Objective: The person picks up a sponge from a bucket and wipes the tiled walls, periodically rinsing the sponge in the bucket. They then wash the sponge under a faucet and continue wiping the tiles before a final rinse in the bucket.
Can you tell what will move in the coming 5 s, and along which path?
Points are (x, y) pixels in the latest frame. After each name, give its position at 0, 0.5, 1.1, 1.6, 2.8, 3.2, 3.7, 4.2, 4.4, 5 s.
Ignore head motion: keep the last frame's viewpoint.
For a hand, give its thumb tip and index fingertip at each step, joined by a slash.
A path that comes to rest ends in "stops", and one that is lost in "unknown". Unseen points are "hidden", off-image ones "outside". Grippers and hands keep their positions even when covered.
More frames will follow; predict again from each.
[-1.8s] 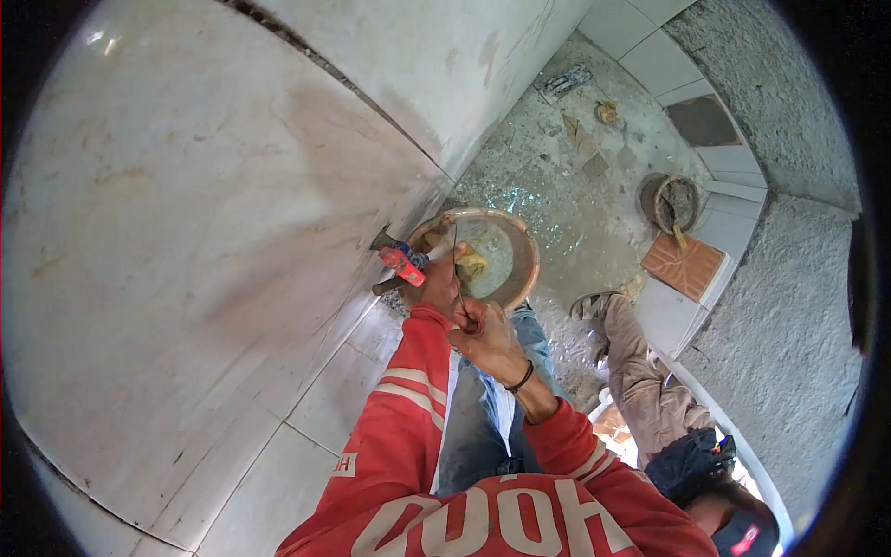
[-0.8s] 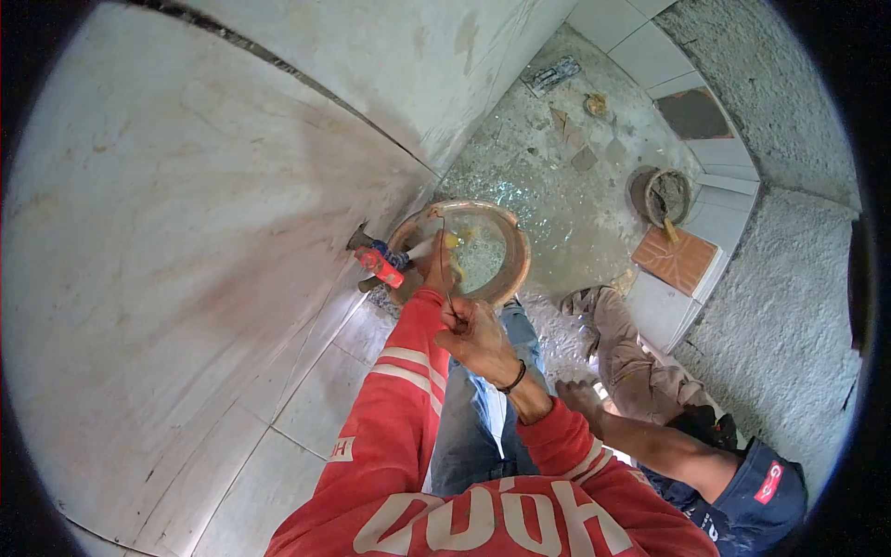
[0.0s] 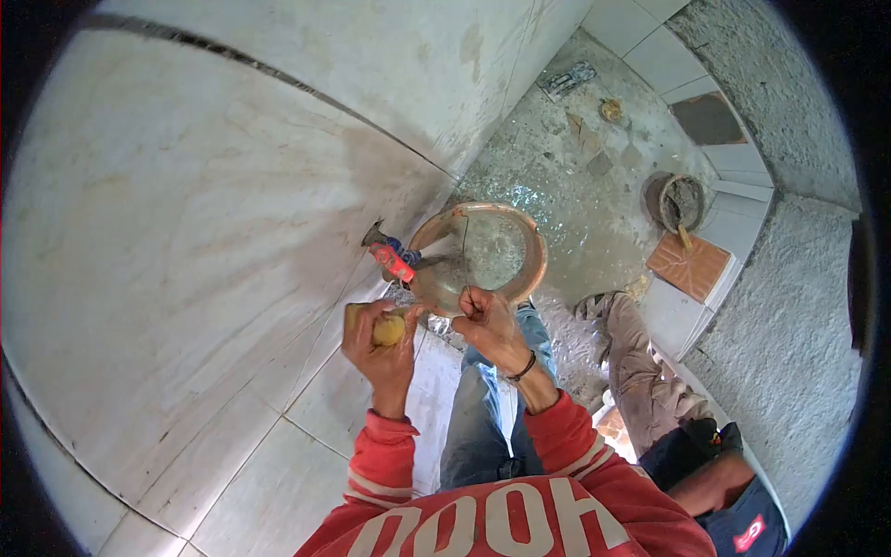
orange plastic bucket: (477, 259) (484, 263) (496, 261) (510, 245) (479, 273) (452, 280) (442, 279) stops
yellow sponge: (379, 327) (380, 278) (407, 272) (467, 273) (483, 273) (460, 284) hidden hidden hidden hidden
red faucet lever: (393, 262) (400, 264) (381, 243) (261, 314) hidden hidden hidden hidden hidden hidden
left hand: (421, 304)/(391, 296) (424, 275)/(399, 246) (429, 242)/(392, 236) (477, 269)/(465, 267) (488, 276)/(475, 257) (466, 287)/(454, 270) (448, 295)/(437, 281) (442, 296)/(434, 288) (441, 294)/(435, 287) (440, 287)/(438, 285)
right hand: (454, 320)/(478, 317) (459, 321)/(484, 318) (484, 319)/(496, 309) (498, 288)/(500, 284) (511, 276)/(512, 273) (473, 295)/(478, 287) (447, 297)/(455, 291) (440, 299)/(447, 291) stops

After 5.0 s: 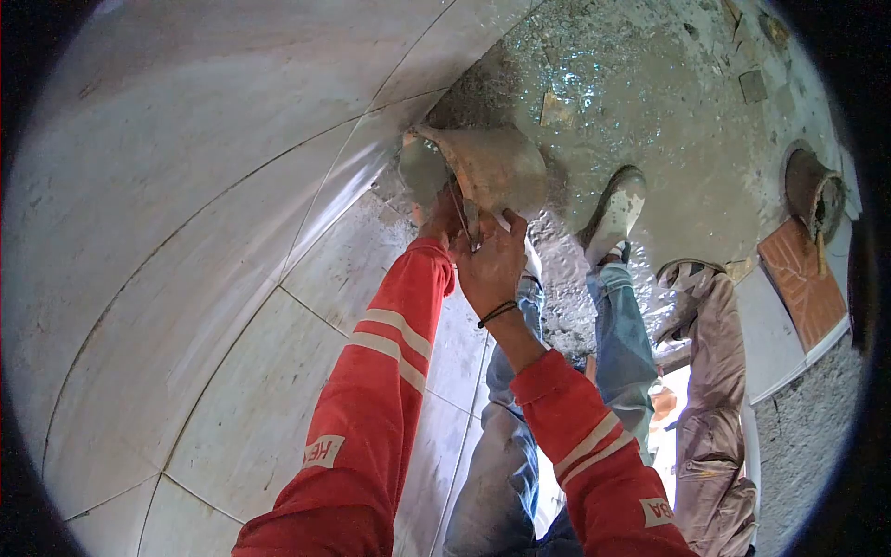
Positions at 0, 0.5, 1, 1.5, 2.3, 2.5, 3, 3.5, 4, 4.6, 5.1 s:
orange plastic bucket: (472, 175) (477, 174) (476, 176) (468, 181) (455, 196) (451, 198) (443, 204) (445, 205) (515, 209) (682, 241) (769, 407)
left hand: (466, 193)/(462, 186) (454, 191)/(464, 192) (458, 199)/(461, 195) (433, 231)/(435, 221) (428, 243)/(427, 227) (429, 242)/(428, 225) (429, 242)/(427, 221) (432, 233)/(429, 209) (504, 222)/(488, 185) unknown
right hand: (462, 238)/(480, 212) (459, 241)/(477, 215) (444, 241)/(463, 204) (423, 251)/(441, 218) (388, 263)/(409, 247) (375, 263)/(401, 247) (357, 257)/(388, 251) (365, 257)/(390, 247) (561, 258)/(574, 241) (749, 364)/(753, 326) (763, 498)/(800, 430)

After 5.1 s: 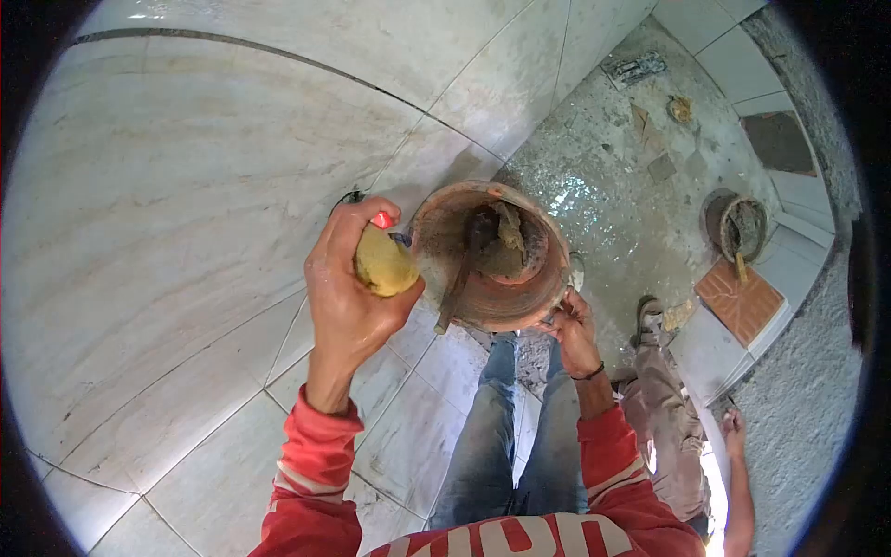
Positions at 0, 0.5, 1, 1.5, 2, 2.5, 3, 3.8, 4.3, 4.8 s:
orange plastic bucket: (491, 256) (491, 253) (492, 256) (499, 253) (492, 267) (494, 274) (467, 271) (452, 277) (466, 270) (526, 249)
yellow sponge: (383, 262) (374, 298) (333, 307) (344, 294) (357, 261) (480, 286) hidden hidden hidden (462, 281)
red faucet lever: (381, 220) (371, 235) (360, 250) (360, 254) (359, 226) (281, 249) stops
left hand: (404, 267)/(394, 212) (392, 287)/(386, 278) (364, 273)/(351, 265) (395, 274)/(363, 254) (395, 229)/(355, 227) (484, 288)/(472, 258) (462, 282)/(452, 260) (429, 300)/(429, 277) (451, 284)/(454, 264) (472, 279)/(467, 273)
right hand: (554, 309)/(549, 281) (557, 310)/(549, 282) (553, 306)/(546, 287) (556, 306)/(549, 283) (548, 308)/(544, 282) (506, 304)/(516, 286) (443, 294)/(455, 282) (409, 294)/(417, 290) (440, 283)/(448, 277) (532, 264)/(536, 260)

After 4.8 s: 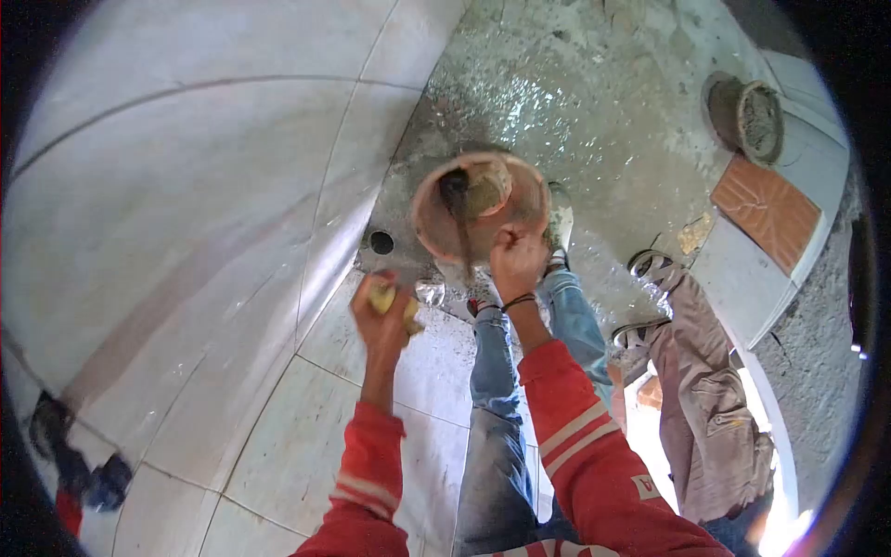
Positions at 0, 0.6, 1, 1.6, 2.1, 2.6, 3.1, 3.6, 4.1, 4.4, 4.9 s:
orange plastic bucket: (480, 209) (464, 229) (418, 215) (429, 213) (471, 177) (464, 156) stops
yellow sponge: (388, 302) hidden outside (268, 504) (389, 277) (426, 220) (432, 172) (442, 170) (440, 167) stops
right hand: (494, 237)/(500, 226) (374, 466)/(345, 394) outside/(153, 516) (274, 490)/(251, 396) (451, 216)/(430, 183) (440, 207)/(415, 178) (446, 178)/(447, 141) (437, 176)/(441, 167) (442, 174)/(445, 170) (430, 174)/(434, 152) (431, 183)/(436, 172)

